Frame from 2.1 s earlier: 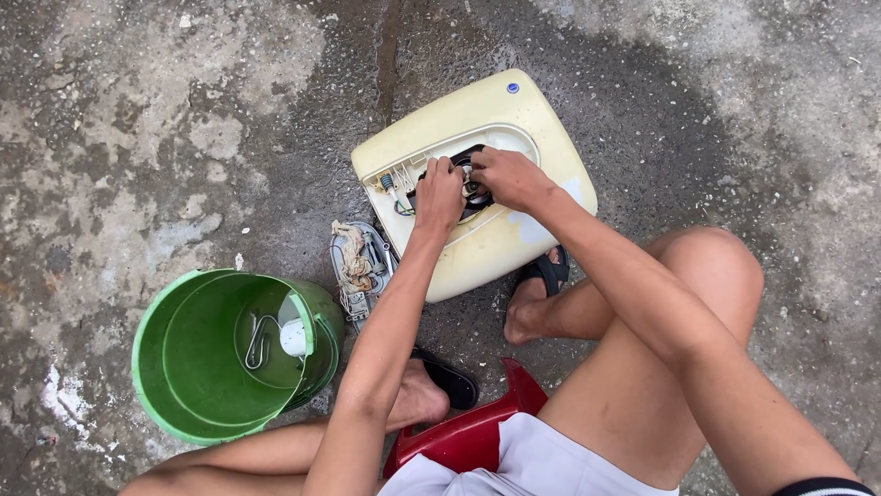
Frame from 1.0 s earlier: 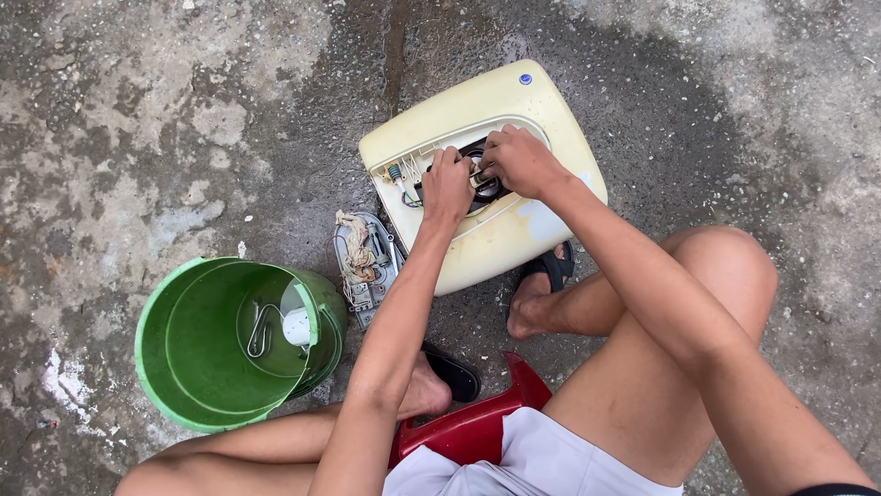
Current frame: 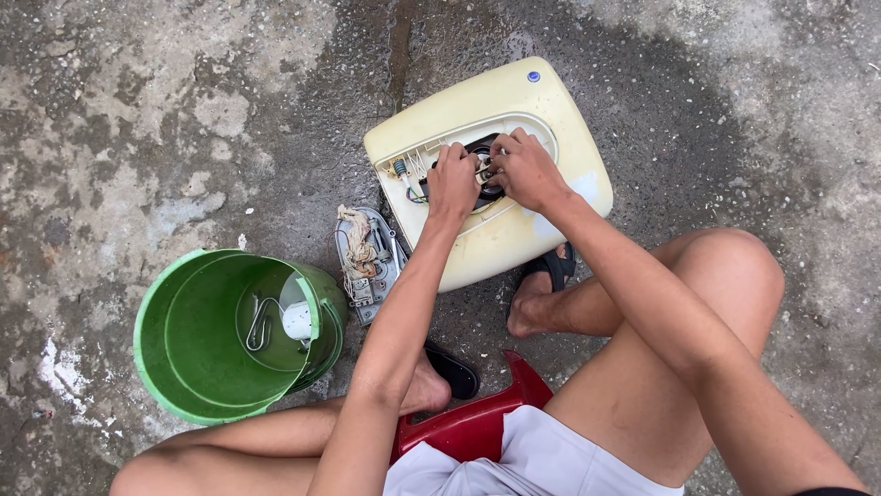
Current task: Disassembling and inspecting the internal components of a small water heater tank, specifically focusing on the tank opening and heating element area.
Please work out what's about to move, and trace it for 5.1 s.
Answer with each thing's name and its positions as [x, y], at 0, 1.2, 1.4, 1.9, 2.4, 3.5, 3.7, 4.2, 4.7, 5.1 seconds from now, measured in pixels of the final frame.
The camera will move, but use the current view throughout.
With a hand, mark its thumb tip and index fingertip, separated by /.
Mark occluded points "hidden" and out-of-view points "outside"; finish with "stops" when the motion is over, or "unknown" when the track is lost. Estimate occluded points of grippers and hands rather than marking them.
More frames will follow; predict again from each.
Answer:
right hand: [490, 179]/[495, 173] [484, 192]/[487, 174] [488, 192]/[490, 174] [489, 187]/[491, 175] [497, 196]/[489, 175] [504, 196]/[491, 175] [506, 196]/[492, 177] [502, 195]/[488, 177] [490, 176]/[492, 175] [491, 176]/[491, 173]

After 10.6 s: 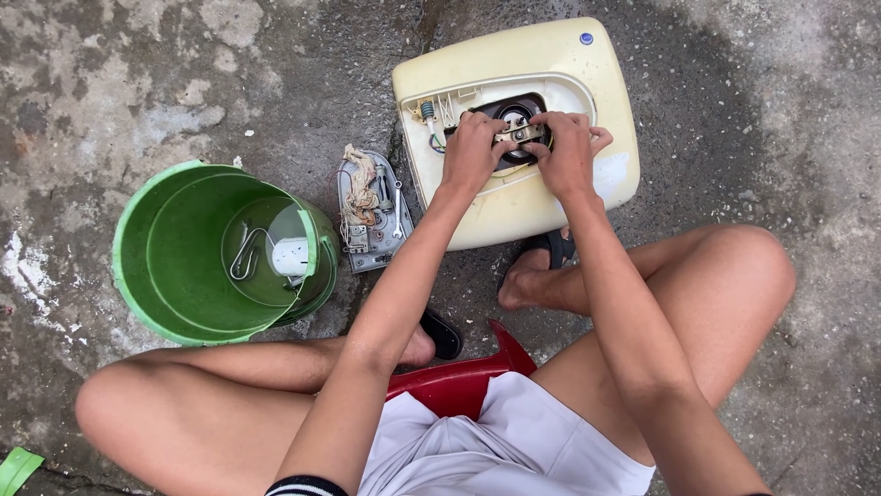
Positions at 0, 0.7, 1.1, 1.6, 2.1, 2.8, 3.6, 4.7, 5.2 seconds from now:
T-handle socket wrench: hidden hidden hidden hidden hidden [391, 207] [384, 193] [370, 195] [384, 197]
small chrome socket: hidden hidden hidden hidden hidden hidden hidden [291, 217] [273, 215]
left hand: [512, 144]/[507, 129] [512, 145]/[509, 129] [381, 224]/[365, 203] [305, 276]/[281, 264] [307, 276]/[307, 299] [308, 251]/[278, 231] [294, 239]/[256, 229] [308, 222]/[304, 208] [281, 217]/[284, 207]
right hand: [529, 145]/[532, 124] [529, 142]/[527, 121] [531, 141]/[525, 120] [358, 215]/[352, 205] [359, 210]/[358, 203] [390, 248]/[386, 240] [388, 225]/[394, 228] [373, 235]/[368, 241] [399, 232]/[399, 234]

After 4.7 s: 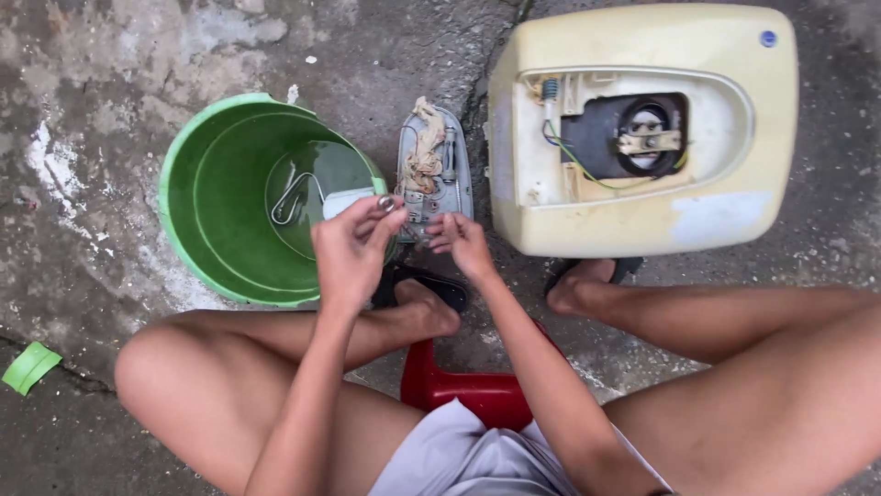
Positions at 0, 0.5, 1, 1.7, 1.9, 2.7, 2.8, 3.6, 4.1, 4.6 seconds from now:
T-handle socket wrench: [450, 172] [449, 166] [455, 271] [835, 169] [859, 115] [829, 128] [828, 127] [793, 121] [712, 66] [690, 96]
small chrome socket: [387, 204] [378, 208] [424, 236] [706, 138] [726, 111] [709, 122] [710, 125] [690, 127] [682, 114] hidden
left hand: [405, 214]/[403, 196] [388, 213]/[392, 200] [436, 243]/[443, 226] [720, 151]/[733, 128] [725, 127]/[743, 111] [709, 136]/[726, 120] [708, 137]/[725, 120] [696, 141]/[697, 136] [687, 136]/[690, 124] [669, 135]/[662, 143]
right hand: [444, 218]/[435, 221] [458, 208]/[457, 210] [468, 275]/[463, 288] [839, 204]/[808, 204] [865, 144]/[832, 146] [840, 156]/[806, 157] [836, 156]/[802, 157] [805, 136]/[799, 130] [742, 42]/[742, 29] [671, 101]/[678, 88]

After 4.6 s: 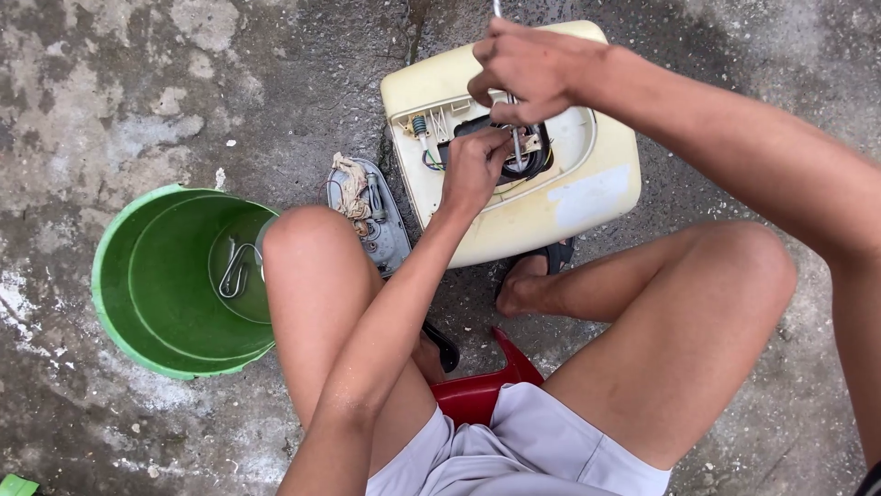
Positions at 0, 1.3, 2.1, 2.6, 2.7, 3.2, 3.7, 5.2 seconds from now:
T-handle socket wrench: [512, 110] [560, 109] [541, 115] [527, 124] [526, 124] [550, 93] [553, 95] [536, 129]
left hand: [513, 143]/[511, 151] [497, 153]/[499, 143] [505, 154]/[499, 142] [506, 158]/[496, 112] [506, 158]/[499, 128] [509, 128]/[504, 137] [482, 137]/[499, 132] [499, 129]/[500, 132]
right hand: [495, 118]/[502, 106] [562, 89]/[586, 93] [557, 98]/[568, 100] [548, 106]/[547, 106] [541, 107]/[544, 107] [573, 78]/[581, 83] [568, 78]/[582, 83] [544, 112]/[547, 115]

